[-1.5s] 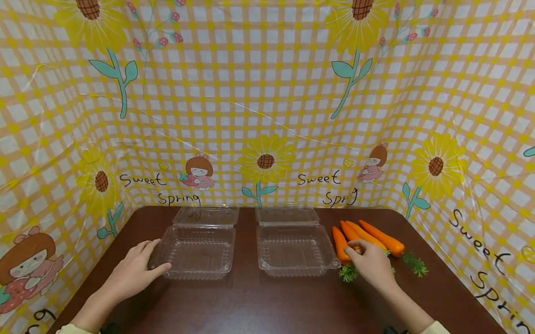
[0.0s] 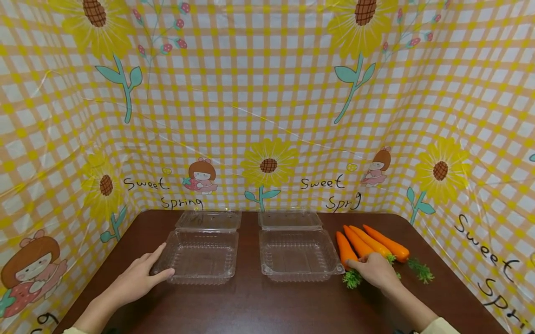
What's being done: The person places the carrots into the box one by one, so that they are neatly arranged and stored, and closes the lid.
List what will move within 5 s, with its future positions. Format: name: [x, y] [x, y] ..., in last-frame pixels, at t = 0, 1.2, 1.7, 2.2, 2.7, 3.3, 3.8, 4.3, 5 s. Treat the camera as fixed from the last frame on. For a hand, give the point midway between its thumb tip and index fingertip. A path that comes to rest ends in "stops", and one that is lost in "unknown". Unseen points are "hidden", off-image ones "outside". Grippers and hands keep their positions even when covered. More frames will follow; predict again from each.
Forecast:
orange carrot with green top: [346, 250] [342, 232] [314, 218] [270, 220] [229, 229] [205, 239] [201, 250] stops
right hand: [366, 265] [360, 242] [334, 226] [294, 225] [256, 231] [233, 236] [232, 248] [233, 248] [251, 236]

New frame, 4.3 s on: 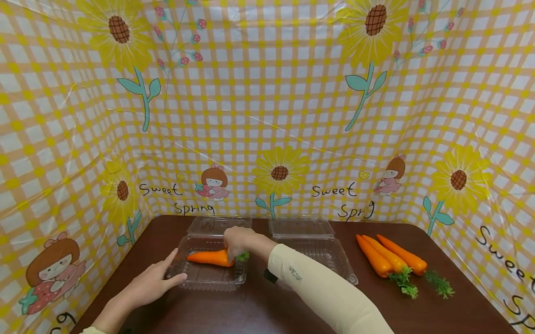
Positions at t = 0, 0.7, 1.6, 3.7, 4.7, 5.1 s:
right hand: [243, 254] [261, 242] [332, 240] [390, 247] [394, 248] [391, 263]

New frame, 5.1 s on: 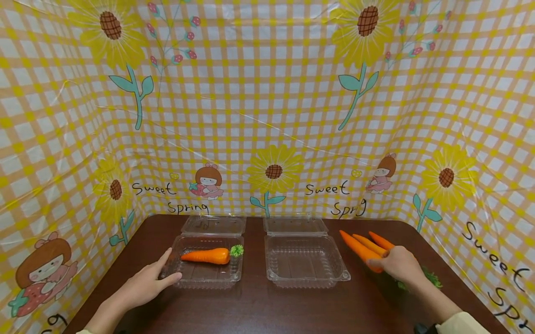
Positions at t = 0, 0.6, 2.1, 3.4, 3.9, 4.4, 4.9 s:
orange carrot with green top: [363, 252] [352, 238] [264, 225] [203, 263] [202, 270] stops
right hand: [382, 259] [374, 244] [290, 228] [235, 261] [234, 268] [231, 267] [238, 239]

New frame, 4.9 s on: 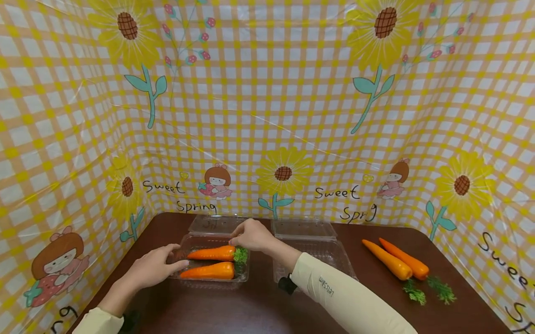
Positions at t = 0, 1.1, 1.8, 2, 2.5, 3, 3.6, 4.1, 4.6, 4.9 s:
left hand: [202, 251] [210, 233] [208, 228] [206, 221] [201, 209] [196, 217] [189, 241] [186, 256] [190, 266] [189, 273]
right hand: [245, 240] [264, 230] [264, 229] [266, 223] [268, 219] [265, 230] [262, 241] [263, 251] [263, 261] [264, 275]

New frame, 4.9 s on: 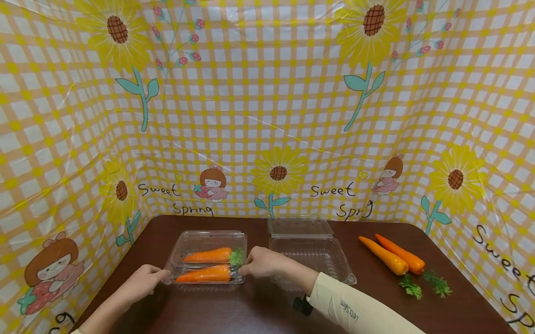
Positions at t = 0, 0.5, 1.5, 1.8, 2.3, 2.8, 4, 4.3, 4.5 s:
left hand: [186, 275] [189, 272] [189, 272] [188, 270] [188, 268] [188, 269] [185, 263] [185, 250] [197, 246]
right hand: [260, 274] [259, 274] [257, 271] [258, 271] [254, 270] [252, 270] [257, 266] [269, 254] [280, 250]

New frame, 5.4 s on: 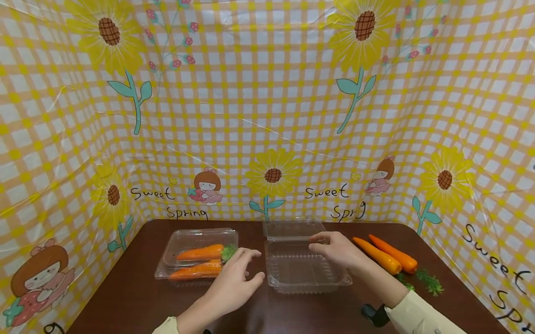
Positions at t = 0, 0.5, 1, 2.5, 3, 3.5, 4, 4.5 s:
left hand: [278, 261] [290, 260] stops
right hand: [322, 242] [340, 243] [354, 242] [397, 250] [400, 253] [398, 254] [397, 260] [398, 265]

